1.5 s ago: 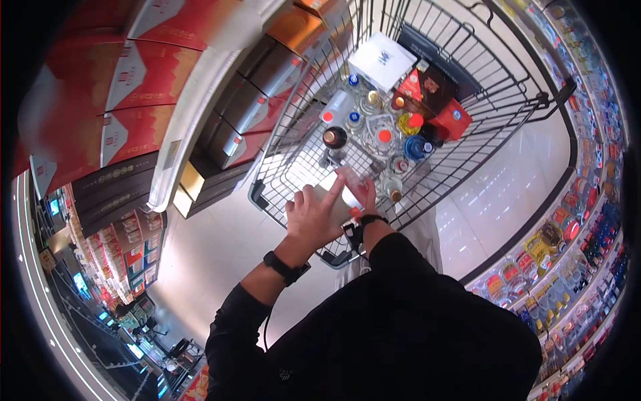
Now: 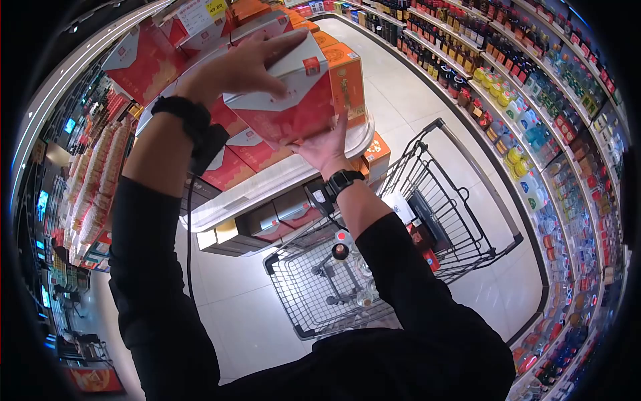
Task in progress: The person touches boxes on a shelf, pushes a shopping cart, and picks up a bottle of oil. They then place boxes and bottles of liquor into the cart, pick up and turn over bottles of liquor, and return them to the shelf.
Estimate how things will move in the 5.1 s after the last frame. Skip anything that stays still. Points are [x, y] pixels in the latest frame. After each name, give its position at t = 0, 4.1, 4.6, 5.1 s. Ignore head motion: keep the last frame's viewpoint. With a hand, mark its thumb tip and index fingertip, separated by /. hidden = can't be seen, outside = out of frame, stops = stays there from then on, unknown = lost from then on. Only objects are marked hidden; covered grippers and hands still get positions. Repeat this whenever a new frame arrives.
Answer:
left hand: [273, 93]/[304, 31] [282, 123]/[272, 90] [338, 306]/[334, 293] [364, 306]/[362, 293]
right hand: [353, 108]/[309, 105] [483, 254]/[489, 256] [470, 258]/[486, 247] [414, 295]/[428, 282]

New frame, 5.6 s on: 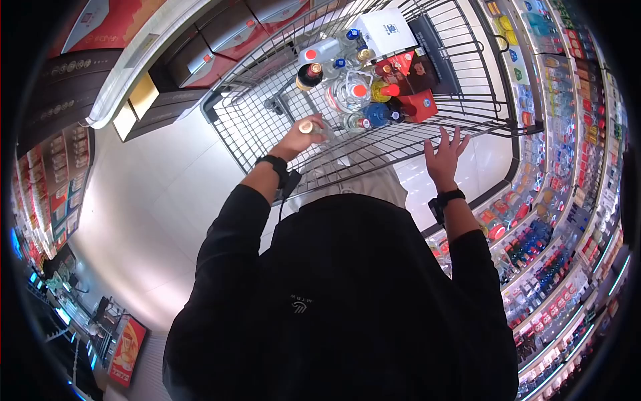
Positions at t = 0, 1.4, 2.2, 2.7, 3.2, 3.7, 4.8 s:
clear liquor bottle with white label and gold cap: [319, 132] [303, 131] [432, 146] [487, 230] [466, 315] [435, 341] [440, 344]
left hand: [324, 139]/[324, 129] [268, 82]/[278, 98] [519, 101]/[501, 123] [545, 244]/[538, 245] [493, 336]/[490, 335] [448, 362]/[448, 360] [449, 369]/[451, 368]
right hand: [428, 141]/[444, 128] [429, 136]/[446, 127] [444, 179]/[411, 161] [480, 260]/[464, 230] [452, 324]/[454, 309] [419, 348]/[428, 334] [425, 343]/[439, 332]

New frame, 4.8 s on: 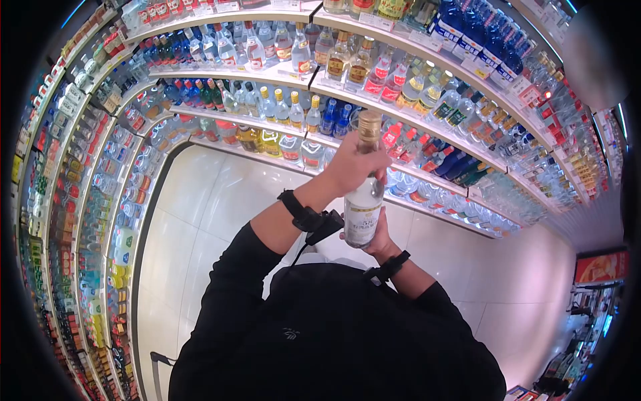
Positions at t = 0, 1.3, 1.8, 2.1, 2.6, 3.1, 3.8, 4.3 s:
clear liquor bottle with white label and gold cap: [365, 190] [460, 251] [500, 273] [502, 272] [497, 240] [499, 226] [505, 207] [500, 197]
left hand: [388, 161]/[381, 157] [483, 285]/[486, 278] [515, 299]/[517, 298] [515, 296]/[518, 297] [505, 269]/[507, 266] [503, 249]/[504, 249] [513, 223]/[515, 221] [510, 210]/[511, 207]
right hand: [385, 204]/[349, 204] [458, 211]/[441, 200] [499, 231]/[487, 225] [503, 228]/[494, 222] [501, 204]/[489, 200] [506, 201]/[494, 196] [500, 196]/[494, 196] [495, 191]/[488, 189]

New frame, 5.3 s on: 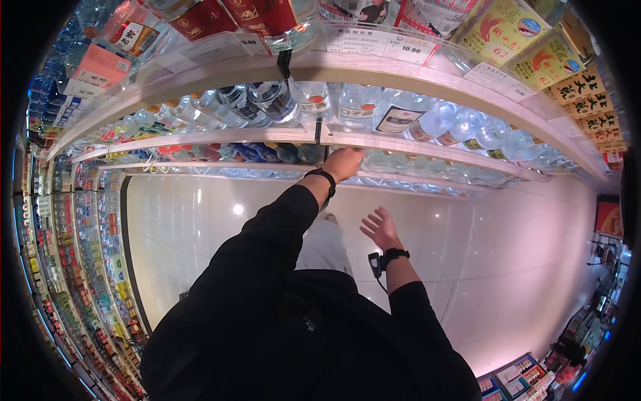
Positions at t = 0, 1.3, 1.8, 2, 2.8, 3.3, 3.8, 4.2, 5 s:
wire shopping cart: [171, 345] [171, 345] [171, 345] [171, 345] [171, 345] [174, 376] [172, 371] [168, 361] [164, 340]
left hand: [358, 163]/[361, 158] [348, 165]/[365, 152] [227, 264]/[225, 256] [220, 303]/[219, 299] [222, 380]/[225, 389] [208, 372]/[212, 382] [195, 360]/[199, 370] [173, 342]/[177, 350] [167, 361]/[166, 359]
right hand: [381, 208]/[376, 211] [384, 243]/[383, 244] [353, 229]/[358, 229] [313, 221]/[320, 219] [195, 259]/[202, 252] [163, 263]/[169, 256] [158, 295]/[162, 290] [163, 303]/[166, 298] [168, 335]/[176, 329]

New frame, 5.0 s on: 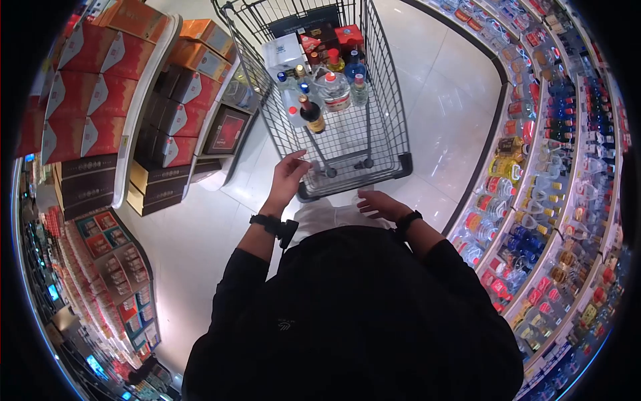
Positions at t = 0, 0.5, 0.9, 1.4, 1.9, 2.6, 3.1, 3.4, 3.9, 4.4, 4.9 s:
wire shopping cart: [325, 100] [339, 90] [351, 81] [356, 73] [367, 70] [386, 52] [388, 46] stops
liquor bottle with yellow label and red cap: [360, 92] [360, 92] [360, 92] [360, 92] [360, 92] [360, 92] [360, 92] [360, 92] [421, 25] [422, 31] [464, 19]
left hand: [307, 166]/[307, 152] [251, 142]/[254, 134] [236, 140]/[241, 133] [233, 138]/[237, 132] [231, 130]/[235, 124] [291, 48]/[291, 40] [329, 67]/[322, 48] [335, 69]/[325, 48] [334, 74]/[322, 52] [331, 76]/[320, 56] [335, 70]/[327, 46]
right hand: [360, 194]/[360, 198] [379, 173]/[374, 179] [402, 166]/[406, 174] [378, 174]/[375, 172] [410, 166]/[406, 166] [457, 140]/[471, 151] [438, 53]/[448, 49] [425, 40]/[432, 35] [411, 36]/[414, 31] [414, 38]/[416, 34] [468, 29]/[475, 27]

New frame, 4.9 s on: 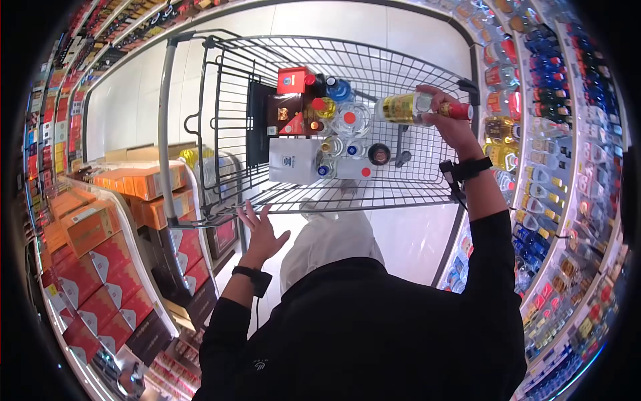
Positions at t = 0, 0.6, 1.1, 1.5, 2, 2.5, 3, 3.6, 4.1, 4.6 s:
liquor bottle with yellow label and red cap: [418, 108] [306, 267] [259, 255] [276, 277] [344, 341] [474, 376] [488, 363] [545, 336] [565, 361] [576, 357]
left hand: [288, 233]/[268, 206] [244, 247]/[287, 223] [226, 267]/[249, 242] [235, 278]/[264, 261] [298, 349]/[325, 321] [444, 373]/[454, 365] [485, 340]/[488, 345] [545, 313]/[543, 320] [573, 339]/[567, 347] [565, 352]/[579, 342]
right hand: [425, 118]/[435, 109] [336, 303]/[350, 296] [270, 222]/[249, 214] [288, 266]/[280, 236] [398, 341]/[381, 327] [509, 379]/[503, 375] [497, 379]/[496, 378] [559, 344]/[556, 345] unknown

